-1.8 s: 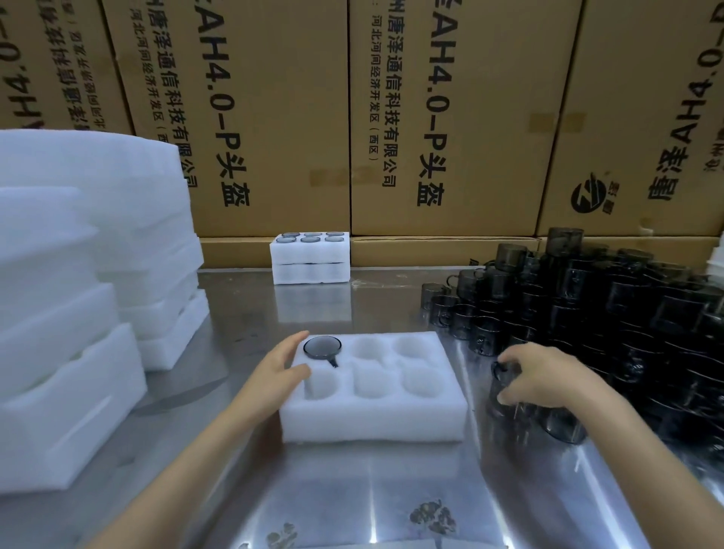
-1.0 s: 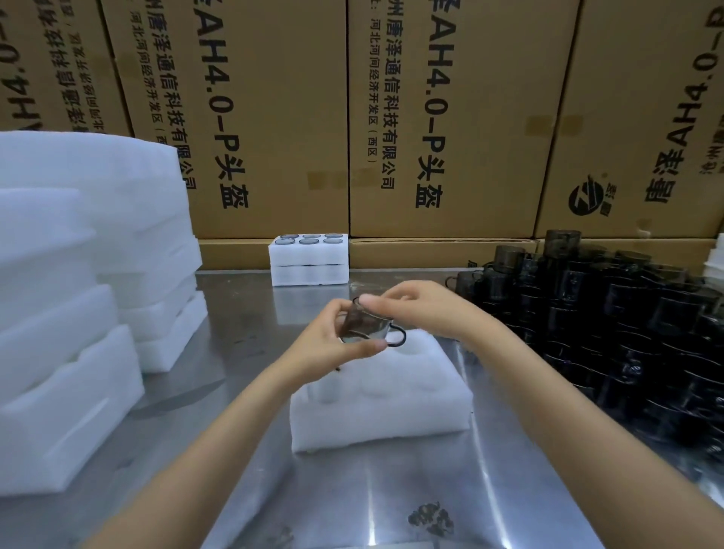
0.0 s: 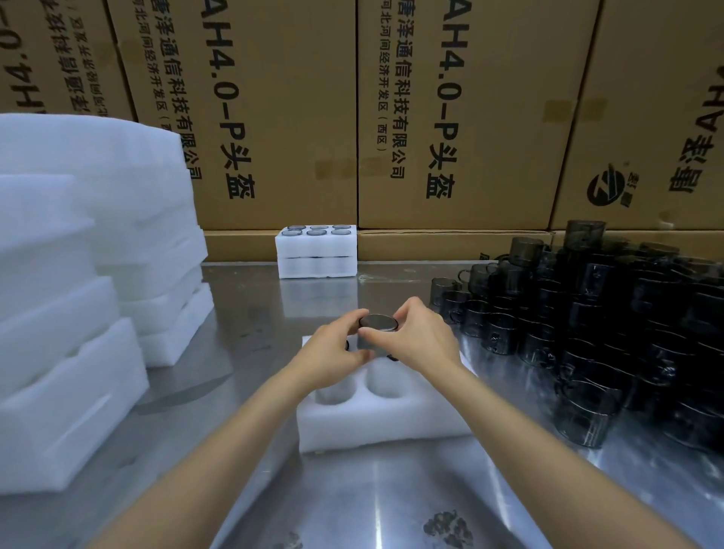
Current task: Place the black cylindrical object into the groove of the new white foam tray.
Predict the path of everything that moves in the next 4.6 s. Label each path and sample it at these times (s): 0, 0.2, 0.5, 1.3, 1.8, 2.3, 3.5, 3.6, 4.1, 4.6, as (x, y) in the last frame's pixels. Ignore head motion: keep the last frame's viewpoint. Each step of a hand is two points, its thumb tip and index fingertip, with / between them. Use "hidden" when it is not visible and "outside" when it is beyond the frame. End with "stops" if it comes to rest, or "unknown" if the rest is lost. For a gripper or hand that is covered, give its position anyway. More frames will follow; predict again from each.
smoky black glass cup: (586, 417) (586, 417) (586, 417) (596, 410) (539, 376) (439, 326) (423, 328) (423, 329) (426, 333) (423, 336)
left hand: (375, 348)/(368, 304) (371, 348)/(363, 295) (373, 368)/(382, 332) (359, 348)/(357, 330) (360, 348)/(357, 332) (417, 311)/(431, 298) (418, 334)/(409, 304) (416, 334)/(410, 306) (411, 335)/(417, 298) (409, 348)/(419, 306)
right hand: (359, 328)/(397, 321) (390, 299)/(384, 293) (394, 341)/(371, 333) (544, 407)/(575, 379) (538, 381)/(532, 336) (437, 315)/(421, 263) (428, 320)/(430, 318) (425, 322)/(428, 321) (452, 323)/(427, 306) (430, 340)/(413, 306)

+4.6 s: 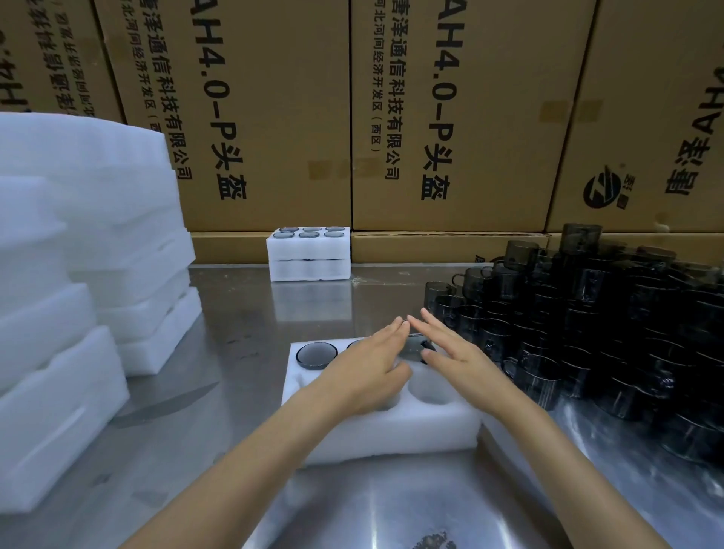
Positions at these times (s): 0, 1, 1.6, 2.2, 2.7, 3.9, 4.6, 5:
smoky black glass cup: (537, 380) (537, 380) (537, 380) (533, 377) (359, 356) (319, 383) (317, 398) (318, 394)
left hand: (400, 357)/(410, 313) (405, 366)/(412, 323) (406, 360)/(412, 326) (298, 338)/(309, 321) (304, 337)/(316, 325) (279, 355)/(301, 333) (301, 437)/(318, 382) (307, 426)/(315, 371)
right hand: (421, 349)/(405, 313) (431, 348)/(407, 320) (445, 347)/(427, 324) (512, 366)/(520, 365) (340, 364)/(356, 356) (278, 404)/(312, 341) (299, 449)/(308, 378) (496, 324)/(492, 308)

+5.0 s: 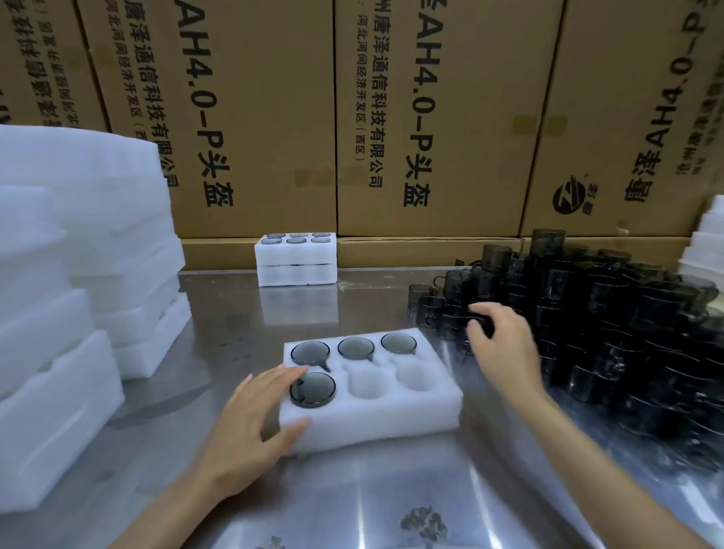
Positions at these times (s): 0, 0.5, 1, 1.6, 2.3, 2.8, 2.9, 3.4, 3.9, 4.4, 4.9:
smoky black glass cup: hidden (563, 276) (516, 254) (371, 368) (366, 382) stops
smoky black glass cup: (546, 245) (546, 245) (546, 245) (546, 245) (546, 245) (546, 245) (546, 245) (542, 241) (530, 222) (413, 357) (410, 363)
left hand: (305, 416)/(310, 366) (235, 344)/(259, 338) (254, 341)/(274, 339) (298, 358)/(311, 349) (360, 409)/(368, 386) (361, 394)/(361, 388) (358, 392)/(363, 380) (299, 353)/(323, 346) (300, 351)/(324, 347) stops
right hand: (474, 320)/(470, 305) (547, 282)/(561, 271) (513, 259)/(515, 249) (381, 378)/(378, 368) (370, 412)/(354, 368) (417, 331)/(411, 308) (453, 295)/(453, 276) (538, 240)/(548, 224) (532, 223)/(538, 217) (428, 369)/(431, 371) (420, 376)/(415, 374)

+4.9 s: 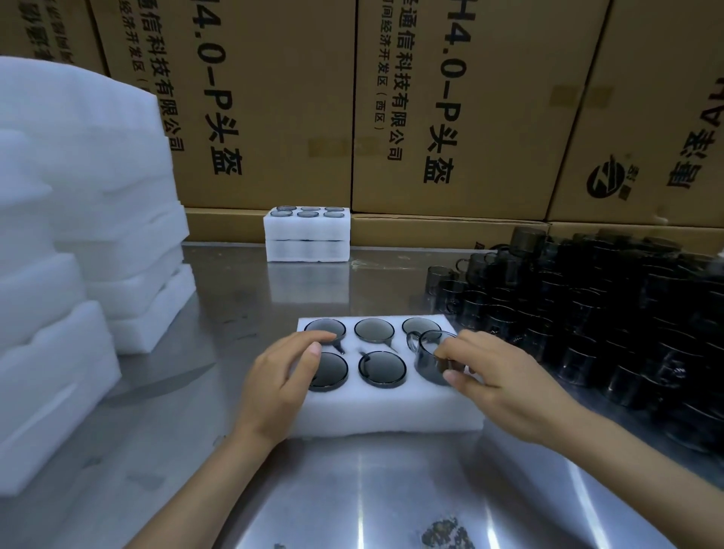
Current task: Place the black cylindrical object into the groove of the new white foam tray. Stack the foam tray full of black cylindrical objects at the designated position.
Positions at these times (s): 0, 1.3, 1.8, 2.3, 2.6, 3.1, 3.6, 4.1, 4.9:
white foam tray: (385, 377) (385, 377) (358, 320) (306, 192) (303, 186) (304, 196) stops
smoky black glass cup: (326, 331) (326, 331) (304, 286) (273, 172) (276, 170) (282, 181) (281, 179) (281, 179) hidden
smoky black glass cup: (374, 331) (374, 331) (345, 282) (300, 170) (299, 167) (303, 180) (304, 179) (304, 179) hidden
smoky black glass cup: (420, 328) (420, 328) (387, 286) (330, 173) (323, 169) (326, 182) (327, 181) (327, 181) hidden
smoky black glass cup: (326, 371) hidden (304, 307) (271, 180) (274, 176) (278, 185) (278, 183) (278, 183) hidden
smoky black glass cup: (382, 368) (382, 368) (355, 310) (303, 182) (301, 176) (303, 186) (303, 184) (303, 184) hidden
smoky black glass cup: (438, 357) (438, 365) (401, 305) (334, 180) (327, 175) (328, 187) (328, 186) (328, 186) hidden
white foam tray: (20, 170) (20, 170) (20, 170) (20, 170) (20, 170) (20, 170) (20, 170) (20, 170) outside
left hand: (313, 341)/(337, 338) (404, 384)/(403, 318) (328, 359)/(310, 305) (282, 210)/(270, 197) (281, 197)/(269, 187) (281, 205)/(271, 205) (289, 228)/(279, 233) (334, 305)/(330, 295) (20, 199)/(20, 144)
right hand: (445, 371)/(440, 369) (477, 382)/(476, 337) (412, 353)/(414, 320) (342, 207)/(345, 196) (340, 196)/(340, 182) (344, 205)/(346, 196) (336, 220)/(350, 221) (368, 311)/(362, 304) (390, 382)/(375, 381)

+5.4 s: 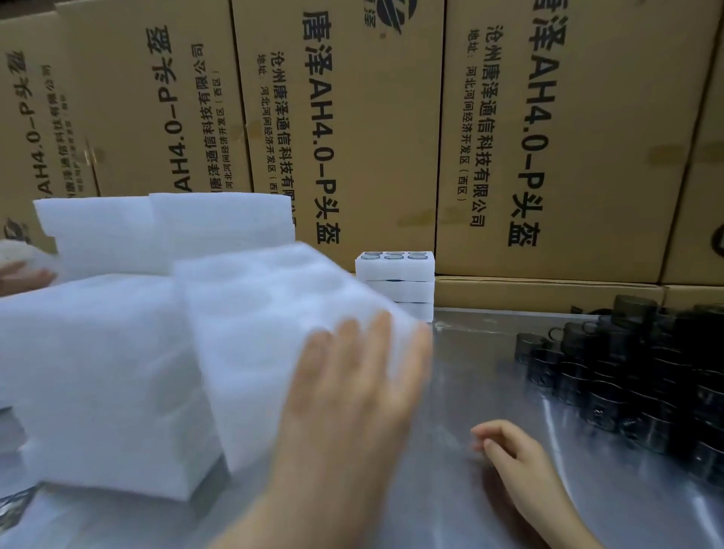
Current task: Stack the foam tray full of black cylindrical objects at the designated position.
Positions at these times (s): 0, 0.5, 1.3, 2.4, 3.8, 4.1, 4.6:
white foam tray: (288, 345) (557, 472) (514, 462) stops
smoky black glass cup: hidden hidden (662, 428) (460, 389) (445, 408) (445, 409) (453, 408)
left hand: (370, 389)/(407, 337) (462, 518)/(493, 535) (383, 442)/(392, 391) (448, 395)/(459, 369) (434, 431)/(441, 387) (438, 428)/(439, 389) (426, 381)/(428, 376)
right hand: (489, 448)/(472, 439) outside/(610, 414) (656, 433)/(658, 407) (479, 386)/(467, 385) (468, 426)/(438, 396) (464, 413)/(439, 389) (586, 399)/(595, 393)

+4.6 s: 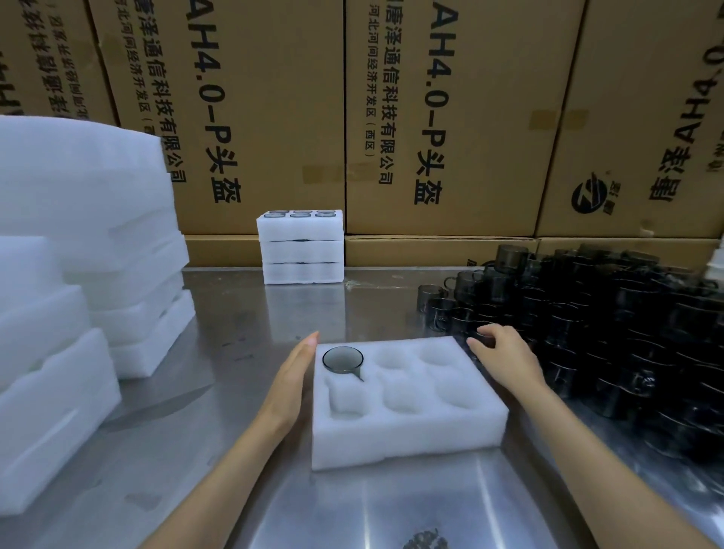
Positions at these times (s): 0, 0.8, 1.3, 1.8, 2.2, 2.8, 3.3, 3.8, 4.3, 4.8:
smoky black glass cup: (484, 345) (389, 338) (392, 345) (391, 354) (389, 354) (400, 352) stops
smoky black glass cup: hidden hidden hidden hidden hidden (538, 261) (529, 251) (434, 311) (432, 320) (435, 336)
left hand: (320, 336)/(328, 332) (317, 341)/(334, 328) (352, 344)/(359, 317) (375, 374)/(386, 338) (373, 345)/(384, 337) (317, 330)/(333, 327) (319, 328)/(337, 325) (334, 327)/(346, 313) (434, 328)/(441, 301) (429, 360)/(425, 300)
right hand: (469, 337)/(478, 331) (388, 338)/(396, 344) (387, 350)/(397, 354) (411, 359)/(380, 336) (403, 355)/(382, 339) (526, 263)/(534, 253) (530, 242)/(536, 245) (445, 319)/(444, 319) (449, 314)/(435, 297) (435, 341)/(431, 304)

